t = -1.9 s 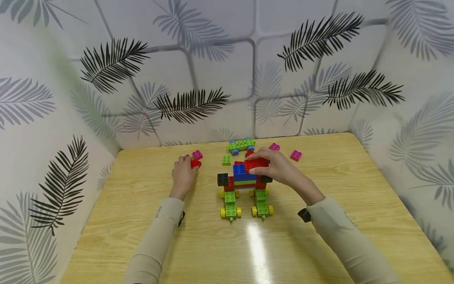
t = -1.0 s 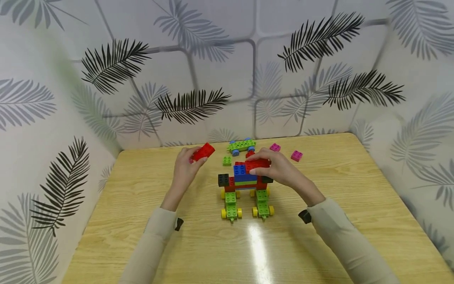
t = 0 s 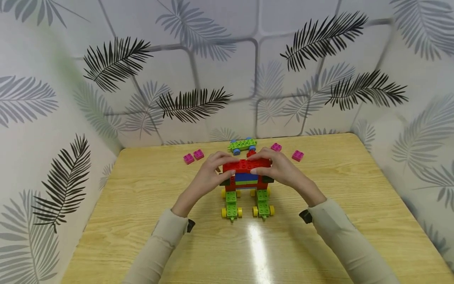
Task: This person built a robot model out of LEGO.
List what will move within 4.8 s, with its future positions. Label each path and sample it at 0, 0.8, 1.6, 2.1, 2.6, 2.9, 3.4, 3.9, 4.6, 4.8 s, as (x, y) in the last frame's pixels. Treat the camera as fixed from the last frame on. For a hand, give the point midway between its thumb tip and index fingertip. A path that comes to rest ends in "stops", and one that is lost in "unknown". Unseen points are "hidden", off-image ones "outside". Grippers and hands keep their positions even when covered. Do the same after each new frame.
right hand: (249, 164) (249, 164) (249, 164) (249, 164) (245, 164) (242, 164) (243, 164) (257, 153) (239, 164) (238, 164)

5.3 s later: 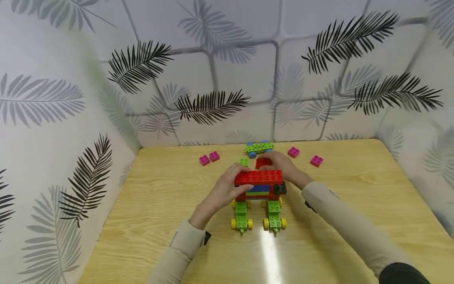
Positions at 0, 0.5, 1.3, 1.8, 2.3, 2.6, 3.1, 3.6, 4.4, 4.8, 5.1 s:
long red brick: (264, 163) (268, 155) (263, 165) stops
left hand: (252, 176) (252, 170) (256, 167) (256, 169) (256, 169) (256, 169) (256, 170) (256, 170) (255, 166) (256, 165) (230, 146)

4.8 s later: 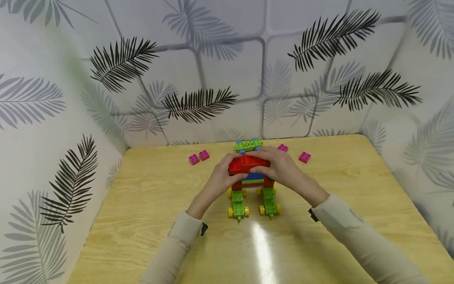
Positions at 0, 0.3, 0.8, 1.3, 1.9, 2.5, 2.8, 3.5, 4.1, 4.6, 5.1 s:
pink square brick: (194, 159) (194, 159) (194, 159) (197, 160) (199, 158) (222, 158) (228, 164) stops
left hand: (244, 162) (219, 145) (198, 152) (202, 157) (206, 156) (225, 156) (231, 162) stops

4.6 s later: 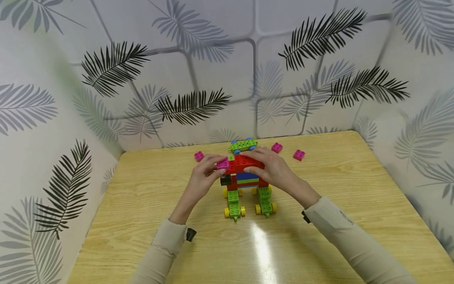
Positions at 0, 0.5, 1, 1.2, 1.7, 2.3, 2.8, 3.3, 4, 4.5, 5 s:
pink square brick: (199, 156) (199, 156) (199, 156) (199, 156) (199, 156) (199, 156) (200, 160) (202, 156) (212, 162) (216, 160) (216, 160)
left hand: (227, 162) (228, 162) (229, 162) (227, 160) (196, 154) (204, 152) (207, 157) (211, 152) (220, 158) stops

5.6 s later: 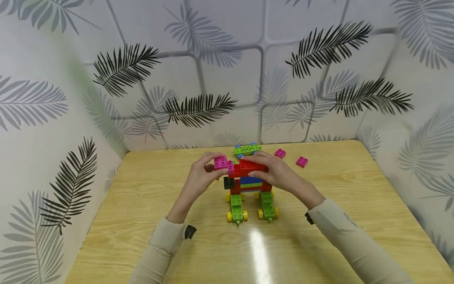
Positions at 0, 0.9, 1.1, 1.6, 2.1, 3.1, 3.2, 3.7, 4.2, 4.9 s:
pink square brick: (302, 162) (302, 162) (302, 162) (302, 162) (302, 162) (302, 162) (302, 162) (299, 166) (281, 157) (276, 162)
left hand: (228, 161) (229, 160) (229, 161) (233, 161) (250, 160) (251, 167) (250, 167) (251, 166) (252, 166) (256, 165)
right hand: (246, 165) (245, 165) (245, 165) (245, 165) (250, 165) (295, 158) (294, 159) (292, 161) (277, 156) (271, 161)

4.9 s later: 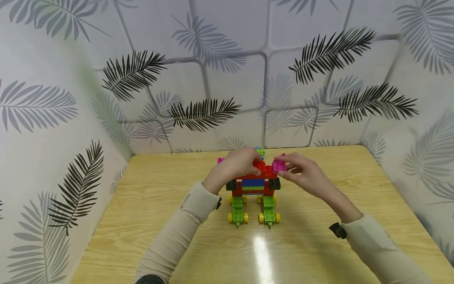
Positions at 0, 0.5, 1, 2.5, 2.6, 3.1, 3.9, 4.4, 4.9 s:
pink square brick: (283, 157) (283, 157) (283, 157) (283, 157) (283, 157) (283, 158) (290, 164) (292, 162) (293, 153)
right hand: (274, 164) (272, 165) (271, 165) (280, 151) (281, 152) (277, 158) (285, 161) (286, 159) (288, 153)

